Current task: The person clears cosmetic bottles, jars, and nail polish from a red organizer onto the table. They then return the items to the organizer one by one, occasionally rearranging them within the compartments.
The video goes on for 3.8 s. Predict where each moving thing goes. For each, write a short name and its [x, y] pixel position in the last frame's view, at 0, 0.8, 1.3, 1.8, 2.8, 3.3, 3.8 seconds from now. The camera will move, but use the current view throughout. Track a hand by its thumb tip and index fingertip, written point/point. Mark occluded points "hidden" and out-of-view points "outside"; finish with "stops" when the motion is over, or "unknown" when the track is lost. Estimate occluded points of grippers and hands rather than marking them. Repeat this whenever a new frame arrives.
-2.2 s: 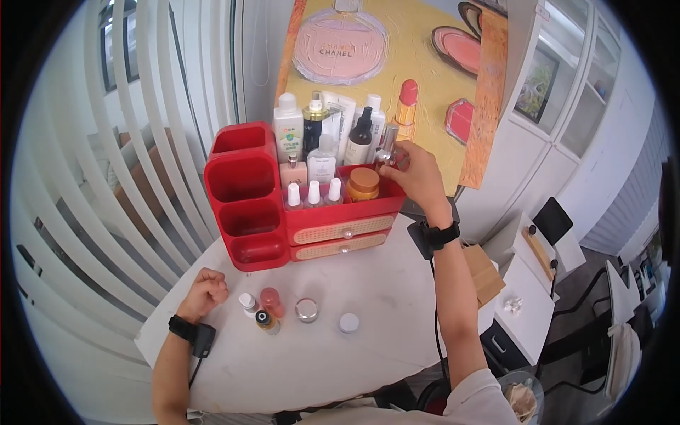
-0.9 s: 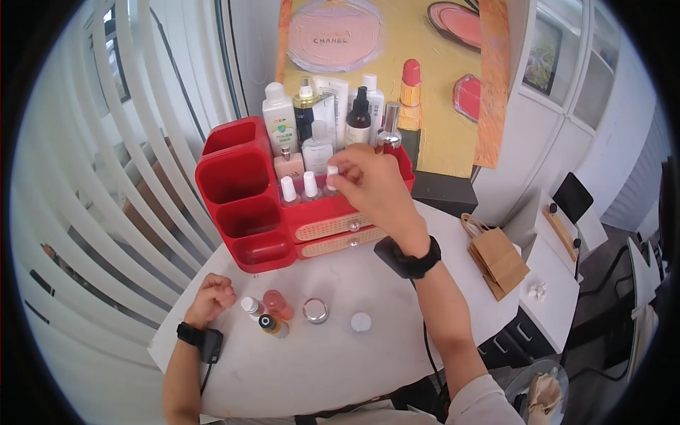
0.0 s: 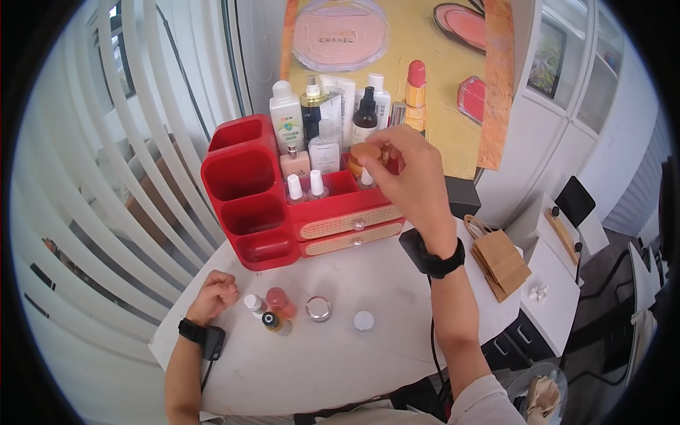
clear nail polish with white cap: [317, 186] [398, 157] [385, 170] stops
pink nail polish with white cap: [295, 190] [295, 190] [295, 190] [294, 184] [400, 164] stops
right hand: [370, 161]/[373, 143] [404, 144]/[411, 132] [388, 163]/[397, 152] [302, 210]/[295, 196] [403, 165]/[402, 147] [424, 154]/[427, 144] [415, 168]/[413, 161]

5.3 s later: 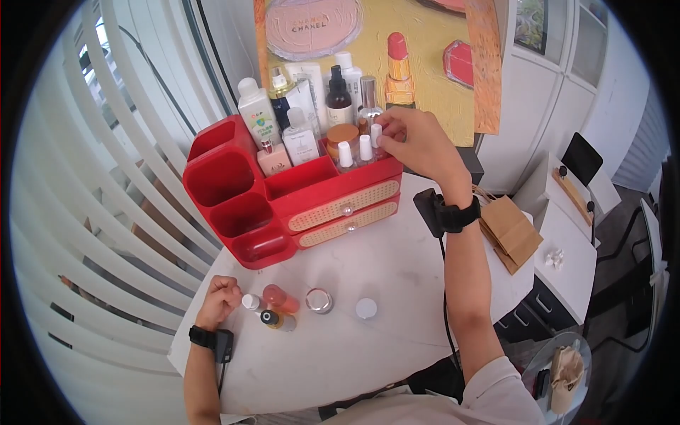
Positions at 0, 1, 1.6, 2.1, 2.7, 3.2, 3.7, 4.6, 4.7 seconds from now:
small blue jar with silver lid: [365, 309] [365, 309] [365, 309] [391, 135] [390, 134] [390, 137] [392, 139] [366, 290] [366, 292]
right hand: [387, 135]/[383, 127] [382, 142]/[383, 133] [370, 315]/[363, 301] [396, 143]/[401, 124] [390, 146]/[394, 129] [387, 150]/[398, 136] [385, 157]/[393, 128] [366, 307]/[353, 287] [338, 308]/[326, 286]

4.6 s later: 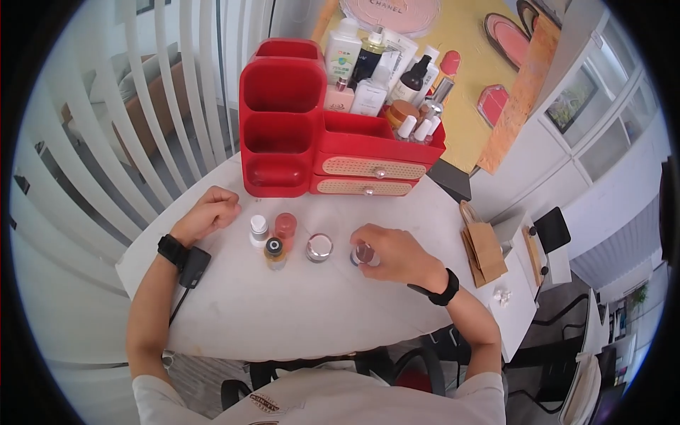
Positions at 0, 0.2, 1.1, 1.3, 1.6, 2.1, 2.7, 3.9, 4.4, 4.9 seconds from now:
dark cream jar with wide silver lid: [319, 248] [319, 248] [411, 100] stops
coral orange bottle: [285, 229] [285, 229] [285, 229] [285, 229] [285, 229] [285, 229] [372, 102] [342, 107] stops
glass serum bottle with black cap: [274, 251] [274, 251] [274, 251] [274, 251] [274, 251] [274, 251] [274, 251] hidden [403, 107] [364, 113]
right hand: [365, 268]/[359, 246] [344, 260]/[343, 235] [410, 95]/[417, 88] [410, 95]/[416, 88] [412, 95]/[416, 86] [302, 232]/[287, 208] [383, 105]/[400, 79] [281, 260]/[275, 252] [423, 116]/[424, 97] [383, 112]/[383, 87]

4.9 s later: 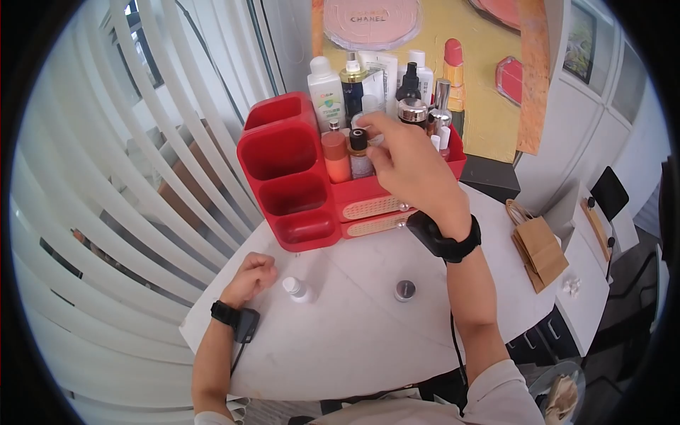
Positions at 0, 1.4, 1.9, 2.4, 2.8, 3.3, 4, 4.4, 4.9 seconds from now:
clear nail polish with white cap: [435, 143] [435, 143] [435, 143] [435, 143] [432, 148] [431, 147] [324, 248] [299, 288] [303, 288]
pink nail polish with white cap: [444, 141] [444, 141] [444, 141] [444, 141] [444, 143] [444, 143] [320, 217] [306, 245] [294, 269]
small white pump bottle: [295, 289] [386, 146] stops
right hand: [375, 149]/[366, 123] [394, 138]/[392, 112] [455, 118]/[442, 92] [459, 143]/[459, 130] [434, 152]/[440, 142] [433, 153]/[441, 146] [323, 253]/[329, 234] [299, 292]/[298, 279] [322, 268]/[315, 247]

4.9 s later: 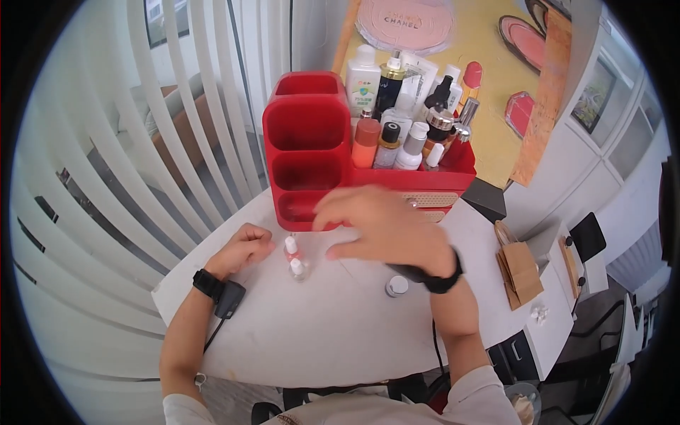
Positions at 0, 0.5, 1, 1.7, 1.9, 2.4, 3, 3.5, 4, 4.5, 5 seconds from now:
pale yellow nail polish with white cap: [433, 157] [432, 156] [349, 210] [309, 255] [302, 266] [303, 272] stops
clear nail polish with white cap: [299, 269] [299, 269] [299, 269] [295, 268] [289, 280] stops
pink nail polish with white cap: [291, 250] [291, 250] [291, 250] [291, 248] [284, 259] stops
coral orange bottle: [364, 142] [364, 142] [364, 142] [364, 142] [364, 142] [364, 142] [364, 142] [364, 142] [369, 149] [365, 154] [350, 230]
glass serum bottle with black cap: [387, 146] [387, 146] [387, 146] [387, 146] [387, 146] [387, 146] [387, 146] [387, 146] [388, 145] [386, 141] [374, 209]
small white pump bottle: [411, 148] [411, 148] [411, 148] [411, 148] [411, 148] [411, 148] [411, 148] [411, 148] [410, 147] [411, 144] [408, 208]
left hand: [272, 246]/[251, 250] [270, 245]/[250, 251] [271, 250]/[254, 250] [291, 284]/[291, 243] [281, 289]/[287, 255] [277, 280]/[286, 253] [253, 218]/[243, 231] [296, 182]/[292, 184] [395, 143]/[383, 119] [392, 159]/[390, 137] [370, 227]/[376, 195]
right hand: [336, 251]/[332, 228] [437, 158]/[440, 147] [360, 215]/[363, 201] [313, 268]/[309, 251] [308, 279]/[300, 261] [313, 280]/[306, 258] [427, 157]/[432, 149] [451, 166]/[456, 159] [422, 160]/[425, 143] [413, 160]/[423, 138] [419, 223]/[417, 198]

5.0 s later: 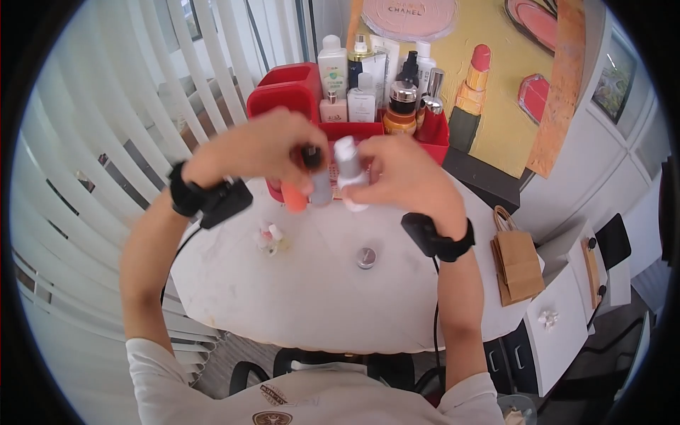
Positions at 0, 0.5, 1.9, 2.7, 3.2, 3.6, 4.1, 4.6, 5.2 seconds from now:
coral orange bottle: [294, 191] [301, 224] stops
glass serum bottle with black cap: [317, 174] [316, 214] [308, 215] stops
small white pump bottle: [351, 174] [332, 220] [306, 237] stops
tall glass bottle with silver cap: [430, 100] [430, 100] [430, 100] [436, 93] [349, 186] [339, 194] [332, 196] [320, 195] [319, 202]
left hand: [304, 187]/[314, 160] [311, 226]/[319, 206] [286, 213]/[314, 181] [280, 200]/[285, 178] [298, 243]/[321, 199] [313, 249]/[324, 211] [311, 254]/[331, 225] [282, 226]/[292, 203] [286, 234]/[291, 208]
right hand: [354, 187]/[361, 165] [340, 232]/[339, 213] [350, 233]/[354, 212] [431, 82]/[444, 78] [341, 186]/[364, 164] [334, 195]/[351, 183] [327, 194]/[335, 179] [319, 192]/[328, 179] [339, 215]/[329, 190]

